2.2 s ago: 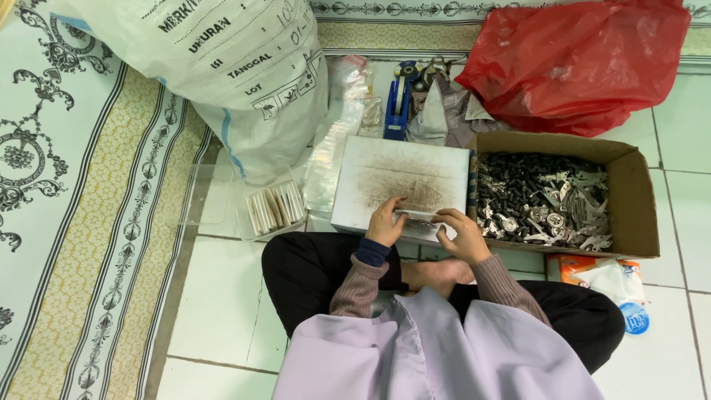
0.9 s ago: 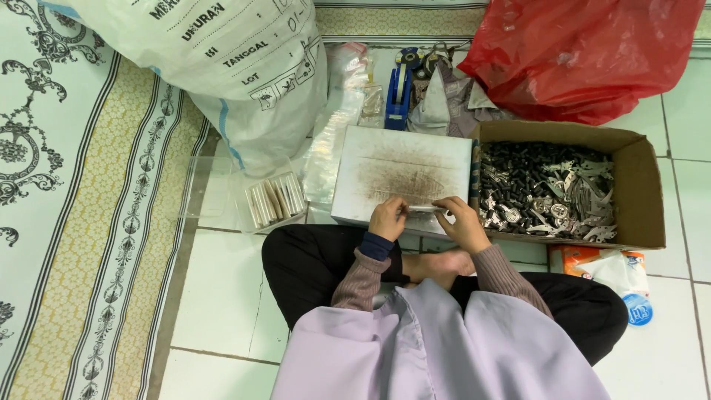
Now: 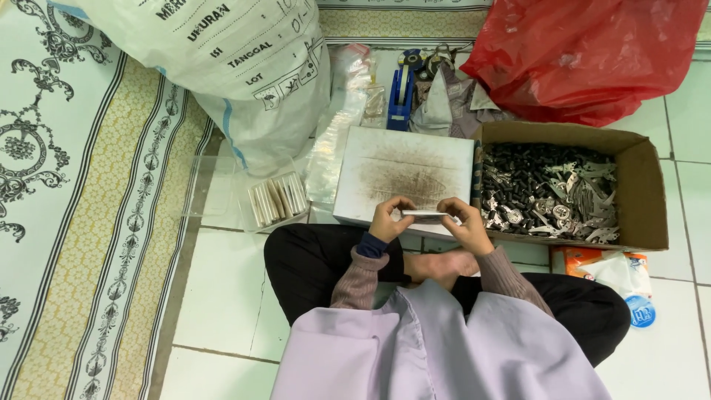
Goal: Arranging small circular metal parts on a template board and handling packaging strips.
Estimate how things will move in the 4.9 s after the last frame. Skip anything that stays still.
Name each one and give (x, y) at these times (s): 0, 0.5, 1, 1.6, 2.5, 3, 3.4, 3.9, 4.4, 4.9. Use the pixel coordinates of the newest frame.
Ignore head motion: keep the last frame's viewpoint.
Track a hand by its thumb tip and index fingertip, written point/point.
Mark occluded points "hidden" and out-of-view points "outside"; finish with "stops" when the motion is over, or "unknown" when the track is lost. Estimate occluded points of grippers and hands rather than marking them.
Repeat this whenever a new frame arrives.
small clear plastic packet of metal parts with white folded top: (425, 216) (435, 214) (431, 214) (431, 212) (417, 216) (373, 189) (363, 180) (367, 186) (375, 185) (377, 192)
left hand: (413, 216)/(414, 209) (420, 203)/(423, 211) (423, 197)/(411, 218) (423, 198)/(415, 212) (412, 211)/(409, 199) (365, 187)/(364, 182) (355, 179)/(355, 175) (360, 184)/(359, 180) (367, 185)/(367, 181) (371, 194)/(369, 188)
right hand: (441, 214)/(438, 210) (450, 207)/(447, 200) (453, 211)/(444, 197) (450, 200)/(449, 193) (428, 208)/(427, 201) (398, 151)/(397, 145) (414, 107)/(422, 109) (415, 109)/(421, 110) (416, 109)/(425, 110) (407, 118)/(418, 123)

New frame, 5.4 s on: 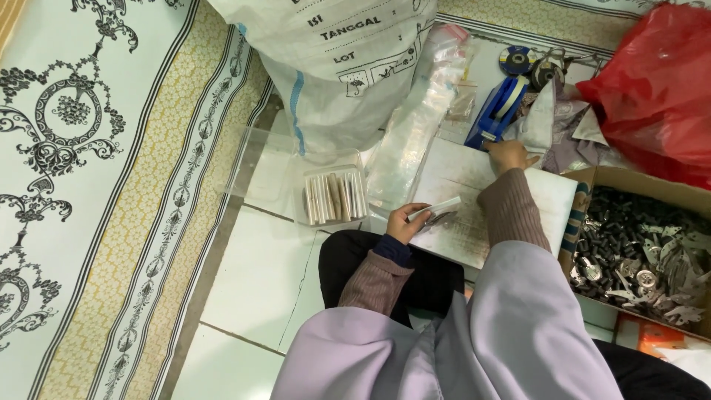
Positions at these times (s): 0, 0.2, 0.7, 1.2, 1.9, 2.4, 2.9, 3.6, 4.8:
small clear plastic packet of metal parts with white folded top: (438, 212) (437, 212) (436, 212) (436, 214) (452, 253) (456, 261) (461, 261) (464, 273) (481, 285)
left hand: (430, 214)/(429, 207) (430, 213)/(429, 207) (429, 213)/(427, 206) (428, 214)/(427, 207) (447, 253)/(447, 242) (451, 265)/(451, 255) (460, 270)/(457, 260) (457, 269)/(458, 263) (476, 294)/(477, 283)
right hand: (478, 142)/(494, 147) (485, 144)/(500, 148) (496, 149)/(497, 151) (517, 168)/(520, 167) (462, 261)/(460, 258) (465, 265)/(463, 261) (467, 261)/(466, 259) (463, 272)/(471, 262) (479, 273)/(501, 251)

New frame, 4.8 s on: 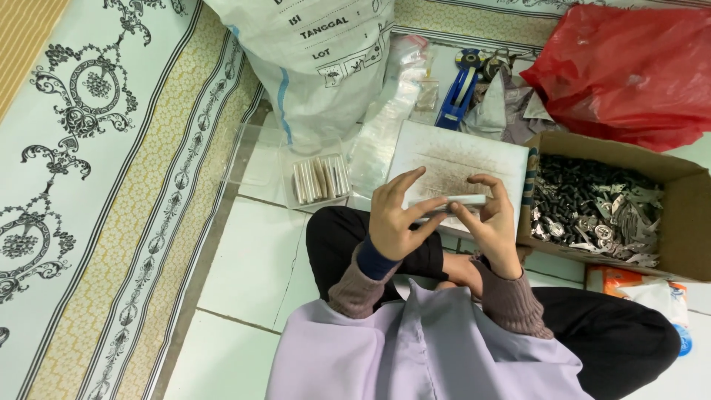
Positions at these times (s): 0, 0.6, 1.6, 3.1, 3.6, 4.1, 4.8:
small clear plastic packet of metal parts with white folded top: (453, 206) (450, 210) (289, 176) (298, 178) (300, 176) (302, 173) hidden
left hand: (448, 211)/(447, 197) (436, 209)/(434, 209) (284, 173)/(286, 176) (305, 186)/(293, 171) (315, 182)/(297, 170) (309, 178)/(295, 166) (448, 197)/(447, 180)
right hand: (452, 200)/(468, 178) (441, 211)/(457, 188) (420, 202)/(423, 183) (333, 180)/(349, 175) (337, 183)/(340, 167) (331, 174)/(331, 164) (500, 203)/(499, 191)

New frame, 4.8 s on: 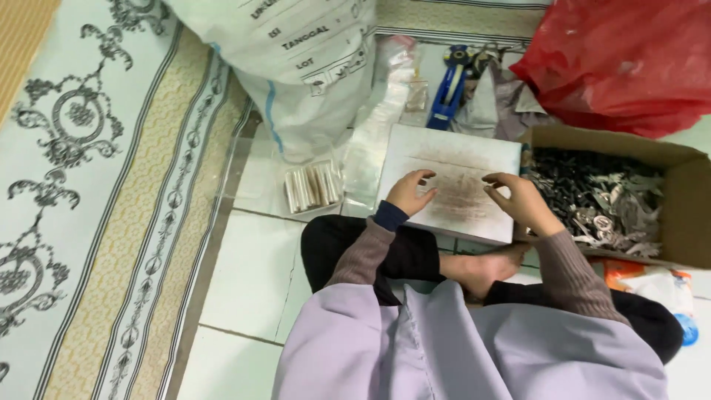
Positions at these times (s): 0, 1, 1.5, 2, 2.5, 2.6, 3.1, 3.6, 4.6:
round silver metal disc: hidden hidden hidden hidden hidden hidden (526, 194) (464, 206) (420, 216)
round silver metal disc: hidden hidden hidden hidden hidden hidden (562, 190) (493, 201) (479, 196)
left hand: (437, 190)/(434, 172) (520, 211)/(519, 208) (541, 203)/(546, 187) (553, 197)/(543, 194) (558, 201)/(549, 197) (557, 202)/(549, 197) (555, 202)/(551, 183) (490, 215)/(484, 194) (438, 212)/(439, 212)
right hand: (489, 191)/(487, 179) (539, 212)/(543, 209) (552, 204)/(557, 208) (570, 200)/(582, 180) (569, 198)/(564, 189) (567, 199)/(564, 188) (561, 193)/(564, 179) (496, 202)/(491, 191) (473, 211)/(473, 196)

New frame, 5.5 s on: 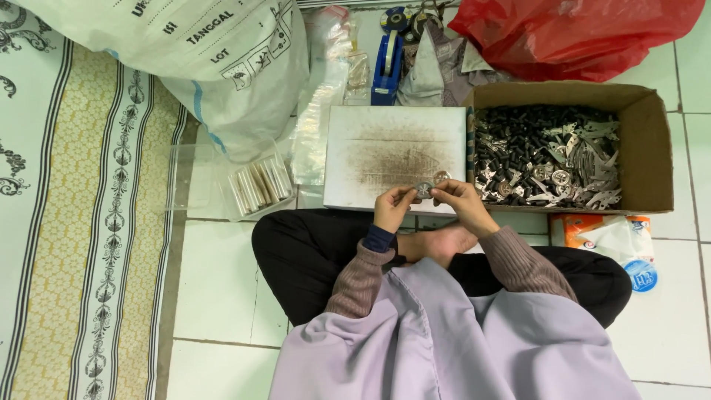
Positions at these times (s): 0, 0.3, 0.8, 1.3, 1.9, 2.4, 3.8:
round silver metal disc: (423, 191) (418, 185) (412, 177) (411, 175) (412, 163) stops
left hand: (416, 192)/(415, 189) (409, 187)/(409, 186) (413, 181)/(409, 170) (416, 185)/(416, 175) (504, 170)/(511, 162) (497, 172)/(500, 168) (519, 145)/(514, 148)
right hand: (433, 193)/(431, 193) (429, 191)/(427, 179) (445, 190)/(438, 177) (430, 203)/(430, 181) (514, 175)/(516, 167) (515, 172)/(514, 170) (516, 151)/(520, 129)

